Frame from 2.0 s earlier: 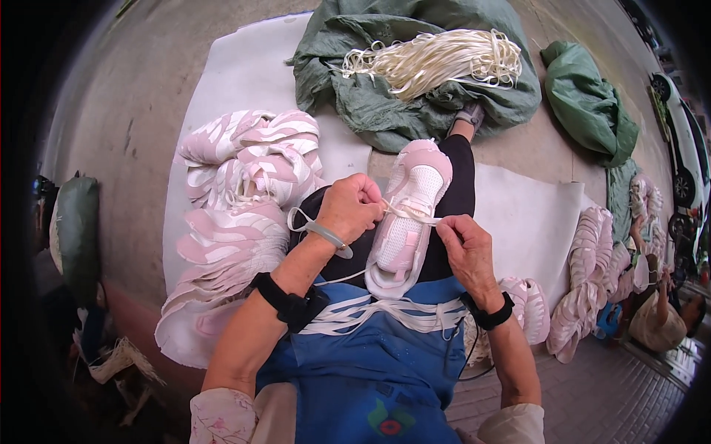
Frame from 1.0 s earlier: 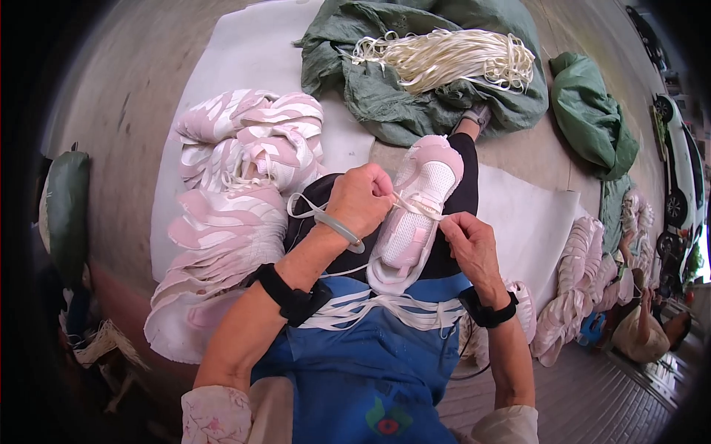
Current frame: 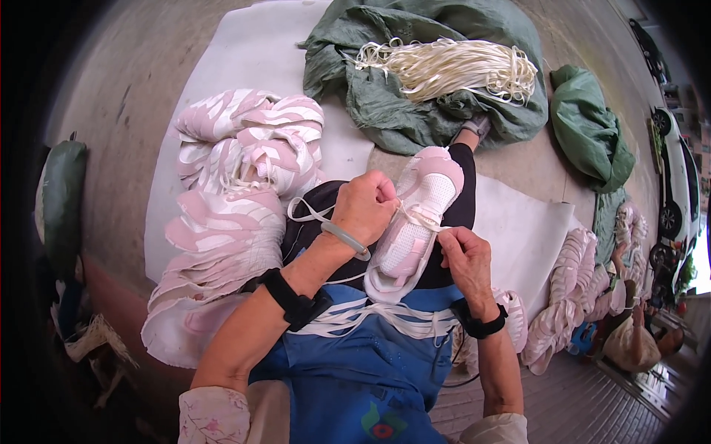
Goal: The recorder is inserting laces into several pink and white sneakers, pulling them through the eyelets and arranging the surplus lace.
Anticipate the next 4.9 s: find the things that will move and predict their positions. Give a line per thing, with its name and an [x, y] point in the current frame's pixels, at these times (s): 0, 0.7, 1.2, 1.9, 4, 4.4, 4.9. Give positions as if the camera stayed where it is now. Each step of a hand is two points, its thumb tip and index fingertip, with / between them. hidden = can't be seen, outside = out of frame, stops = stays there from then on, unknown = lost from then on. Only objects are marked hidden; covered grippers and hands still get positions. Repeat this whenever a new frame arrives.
left hand: [395, 204]/[385, 199] [400, 200]/[392, 196] [396, 207]/[388, 202] [401, 208]/[393, 201] [397, 231]/[397, 208] [387, 221]/[393, 208] [391, 219]/[392, 204]
right hand: [442, 232]/[438, 238] [445, 232]/[440, 240] [447, 231]/[441, 241] [437, 234]/[438, 233] [408, 251]/[410, 243] [400, 226]/[408, 223] [432, 341]/[434, 335]

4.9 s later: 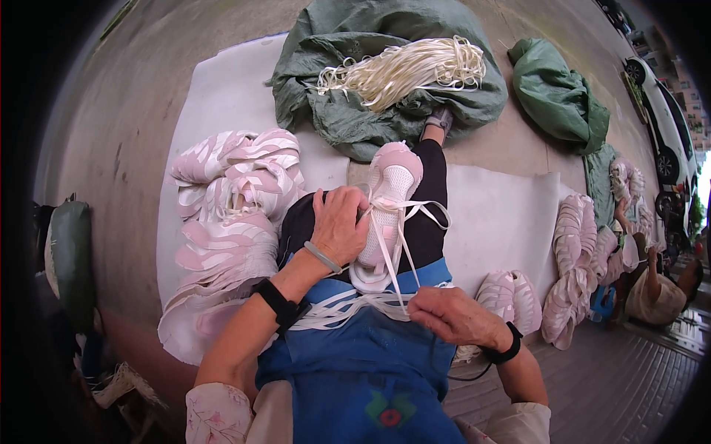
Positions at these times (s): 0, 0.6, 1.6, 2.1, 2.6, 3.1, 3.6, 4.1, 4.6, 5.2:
white flat shoelace: [389, 208] [402, 212] [386, 208] [387, 208] [389, 210] [388, 211] [394, 211] [414, 224] [395, 213] [387, 211]
left hand: [363, 216]/[361, 203] [393, 191]/[370, 161] [366, 202]/[357, 208] [362, 208]/[365, 200] [366, 217]/[364, 206] [367, 215]/[365, 220] [400, 185]/[381, 147] [413, 184]/[387, 146] [368, 216]/[367, 206] [370, 222]/[376, 211]
right hand: [414, 314]/[416, 309] [427, 312]/[424, 321] [385, 237]/[395, 230] [381, 250]/[384, 245] [377, 250]/[381, 245] [385, 279]/[394, 276] [395, 250]/[407, 246] [435, 400]/[432, 398] [407, 248]/[414, 237] [394, 217]/[397, 219]

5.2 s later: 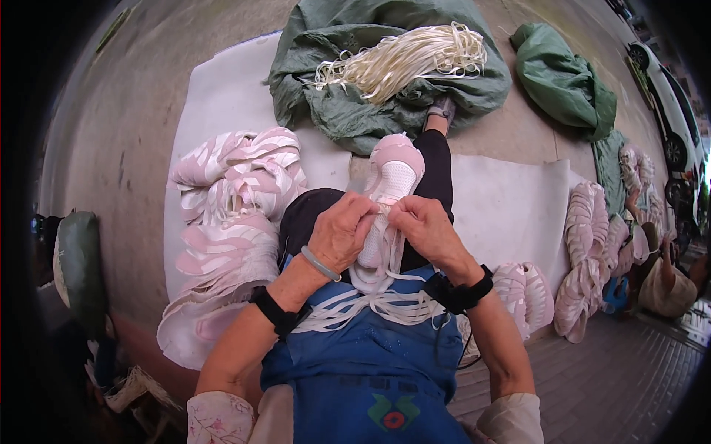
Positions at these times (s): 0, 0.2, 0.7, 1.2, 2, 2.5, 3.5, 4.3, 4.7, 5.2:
left hand: [368, 219]/[373, 208] [367, 215]/[368, 209] [362, 200]/[365, 194] [359, 215]/[358, 211] [374, 235]/[363, 239] [351, 230]/[343, 232] [385, 233]/[381, 249] [326, 215]/[323, 236] [260, 199]/[263, 218] [100, 228]/[103, 216]
right hand: [392, 213]/[397, 215] [399, 211]/[405, 217] [393, 232]/[407, 223] [390, 248]/[405, 222] [391, 245]/[397, 238] [391, 251]/[394, 239] [390, 254]/[395, 256] [443, 251]/[448, 256] [471, 239]/[466, 251] [505, 227]/[496, 230]

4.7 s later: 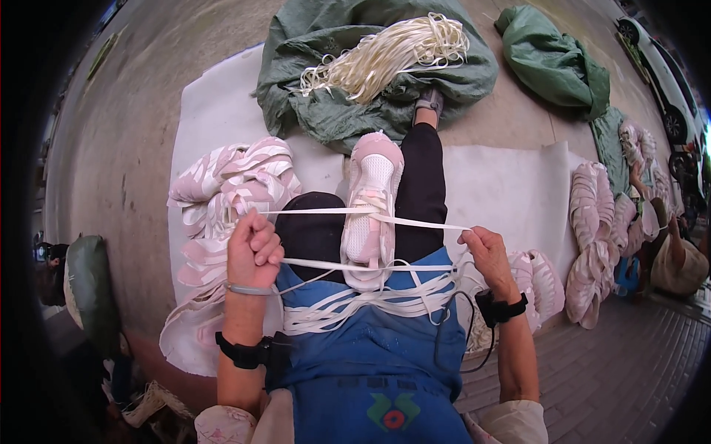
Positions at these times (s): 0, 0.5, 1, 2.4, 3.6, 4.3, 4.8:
left hand: [249, 209]/[253, 227] [104, 248]/[106, 237] [138, 229]/[148, 211] [358, 260]/[363, 252] [337, 224]/[335, 227] [334, 227]/[331, 228] [331, 219]/[330, 222]
right hand: [467, 231]/[463, 243] [502, 215]/[493, 220] [453, 228]/[440, 227] [386, 245]/[398, 231] [405, 244]/[405, 234] [414, 208]/[414, 200] [408, 228]/[408, 223]

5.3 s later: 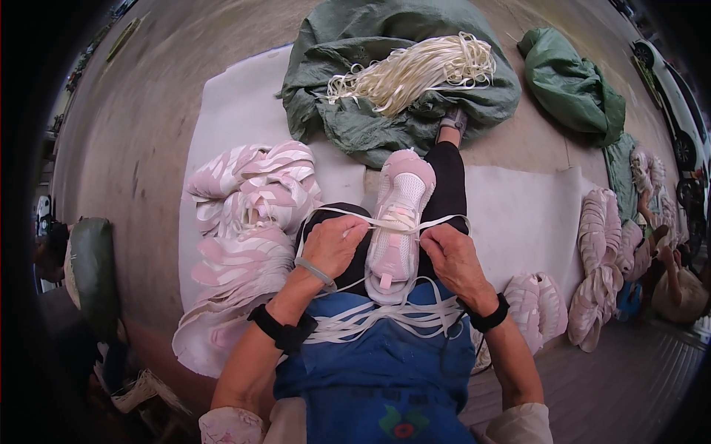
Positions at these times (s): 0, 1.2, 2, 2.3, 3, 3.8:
left hand: [363, 227]/[362, 226] [381, 227]/[377, 232] [378, 244]/[369, 229] [370, 238]/[370, 230] [383, 236]/[386, 228] [382, 259]/[385, 257]
right hand: [425, 241]/[427, 240] [432, 236]/[431, 244] [423, 238]/[426, 241] [416, 238]/[419, 240] [409, 256]/[417, 249] [416, 251]/[418, 243]

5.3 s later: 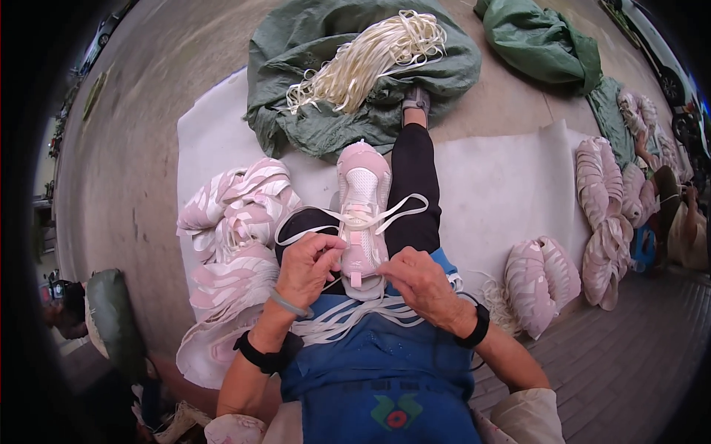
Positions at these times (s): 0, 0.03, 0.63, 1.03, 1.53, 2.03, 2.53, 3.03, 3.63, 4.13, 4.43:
left hand: [338, 250]/[341, 247] [338, 249]/[341, 245] [323, 237]/[324, 234] [336, 249]/[335, 245] [340, 243]/[337, 238] [336, 248]/[336, 242] [335, 246]/[336, 245] [300, 223]/[303, 222] [340, 237]/[338, 235] [353, 246]/[351, 236] [354, 245]/[353, 232]
right hand: [391, 277]/[382, 269] [391, 274]/[383, 266] [400, 256]/[396, 250] [394, 260]/[391, 254] [394, 259]/[391, 254] [393, 281]/[385, 275] [389, 278]/[383, 269] [376, 247]/[377, 241] [380, 237]/[386, 237] stops

